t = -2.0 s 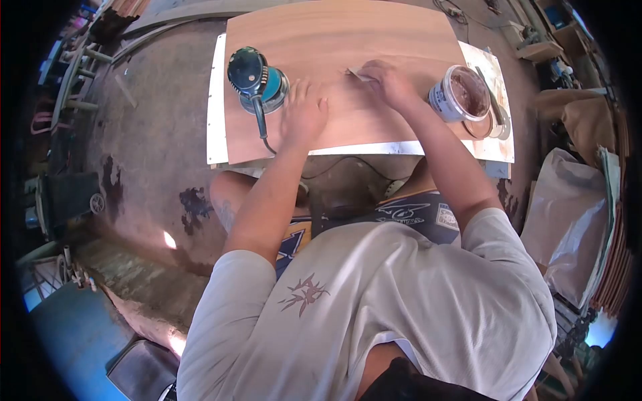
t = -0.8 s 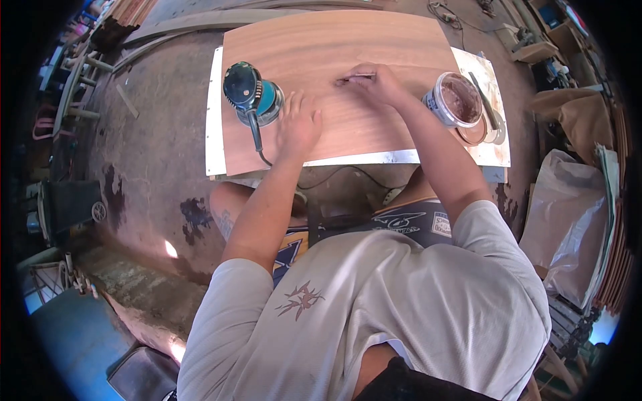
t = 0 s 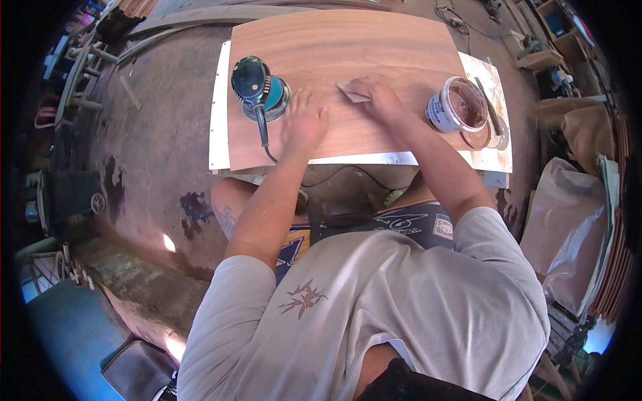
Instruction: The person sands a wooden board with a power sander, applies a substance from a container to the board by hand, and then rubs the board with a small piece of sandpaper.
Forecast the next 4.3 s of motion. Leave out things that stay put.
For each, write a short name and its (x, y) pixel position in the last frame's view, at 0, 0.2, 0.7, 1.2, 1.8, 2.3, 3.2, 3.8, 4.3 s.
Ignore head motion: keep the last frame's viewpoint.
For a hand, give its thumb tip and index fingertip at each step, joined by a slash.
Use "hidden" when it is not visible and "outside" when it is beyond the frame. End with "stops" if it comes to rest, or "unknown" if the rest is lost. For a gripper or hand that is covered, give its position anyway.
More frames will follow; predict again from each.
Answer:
small flat putty scraper: (354, 93) (357, 83) (370, 77) (370, 85) (373, 79) (377, 79) (407, 75) (375, 78) (374, 76)
right hand: (359, 96)/(343, 88) (362, 89)/(345, 83) (366, 81)/(356, 75) (376, 88)/(362, 82) (371, 84)/(360, 79) (385, 83)/(368, 74) (395, 75)/(392, 70) (373, 84)/(364, 76) (377, 82)/(363, 76)

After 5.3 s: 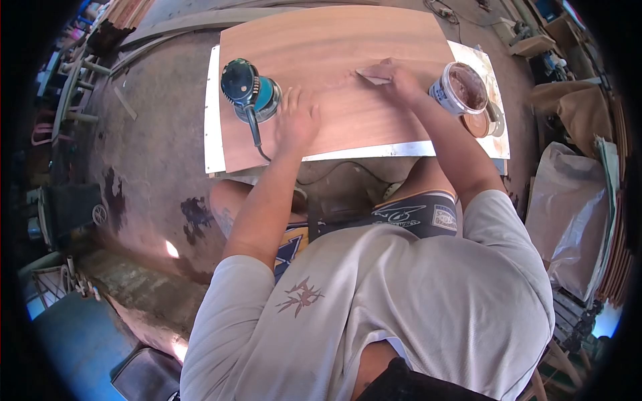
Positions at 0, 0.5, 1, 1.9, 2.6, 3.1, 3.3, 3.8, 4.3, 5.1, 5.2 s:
small flat putty scraper: (373, 76) (380, 70) (330, 72) (370, 65) (375, 70) (373, 82) stops
right hand: (383, 83)/(364, 72) (376, 71)/(373, 70) (328, 75)/(333, 80) (362, 66)/(366, 74) (364, 69)/(363, 72) (373, 80)/(369, 86) (372, 80)/(368, 88) (371, 81)/(368, 90) (371, 81)/(366, 89) (371, 81)/(368, 94) (371, 81)/(369, 94)

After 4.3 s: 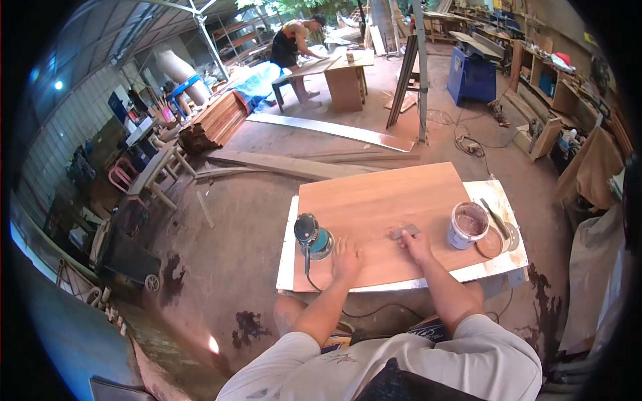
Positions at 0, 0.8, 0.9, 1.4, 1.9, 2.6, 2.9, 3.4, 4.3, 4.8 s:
small flat putty scraper: (404, 233) (402, 233) (403, 234) (400, 227) (383, 237) (389, 226) (395, 235) (399, 230) (400, 231) (402, 225)
right hand: (403, 231)/(400, 237) (402, 231)/(400, 241) (402, 231)/(401, 241) (396, 225)/(394, 229) (386, 239)/(375, 235) (391, 231)/(382, 229) (395, 236)/(385, 232) (398, 234)/(395, 229) stops

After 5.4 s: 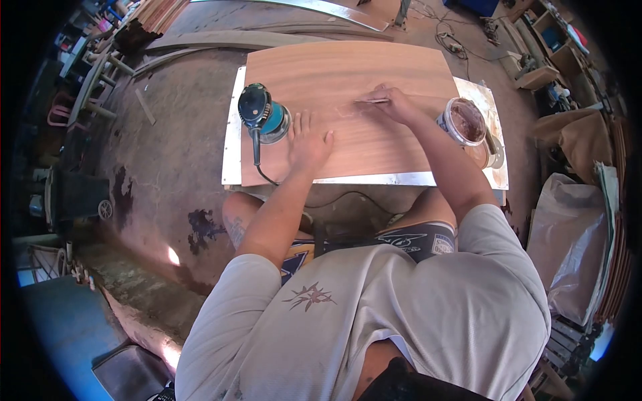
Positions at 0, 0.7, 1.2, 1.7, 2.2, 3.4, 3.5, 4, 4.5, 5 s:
small flat putty scraper: (372, 101) (349, 111) (384, 103) (387, 103) (388, 96) (394, 121) (394, 122) (392, 117) (385, 98) (341, 109)
right hand: (369, 106)/(361, 100) (354, 111)/(342, 111) (383, 105)/(376, 99) (382, 111)/(378, 102) (384, 102)/(380, 96) (391, 119)/(385, 114) (391, 119)/(386, 116) (391, 116)/(390, 114) (382, 98)/(383, 101) (339, 107)/(339, 109)

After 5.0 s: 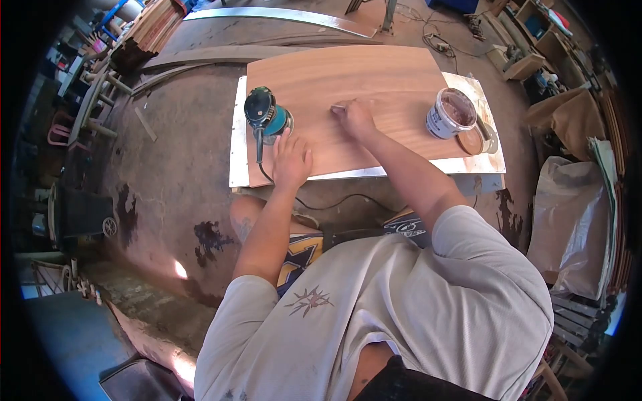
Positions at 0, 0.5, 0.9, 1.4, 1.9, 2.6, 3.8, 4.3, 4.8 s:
small flat putty scraper: (339, 108) (381, 99) (359, 109) (379, 119) (383, 111) (390, 111) (369, 116) (368, 99) (373, 103)
right hand: (337, 107)/(338, 109) (375, 99)/(374, 98) (359, 111)/(357, 110) (376, 115)/(370, 107) (384, 113)/(374, 103) (389, 109)/(383, 108) (379, 123)/(365, 112) (369, 104)/(362, 101) (372, 109)/(364, 102)

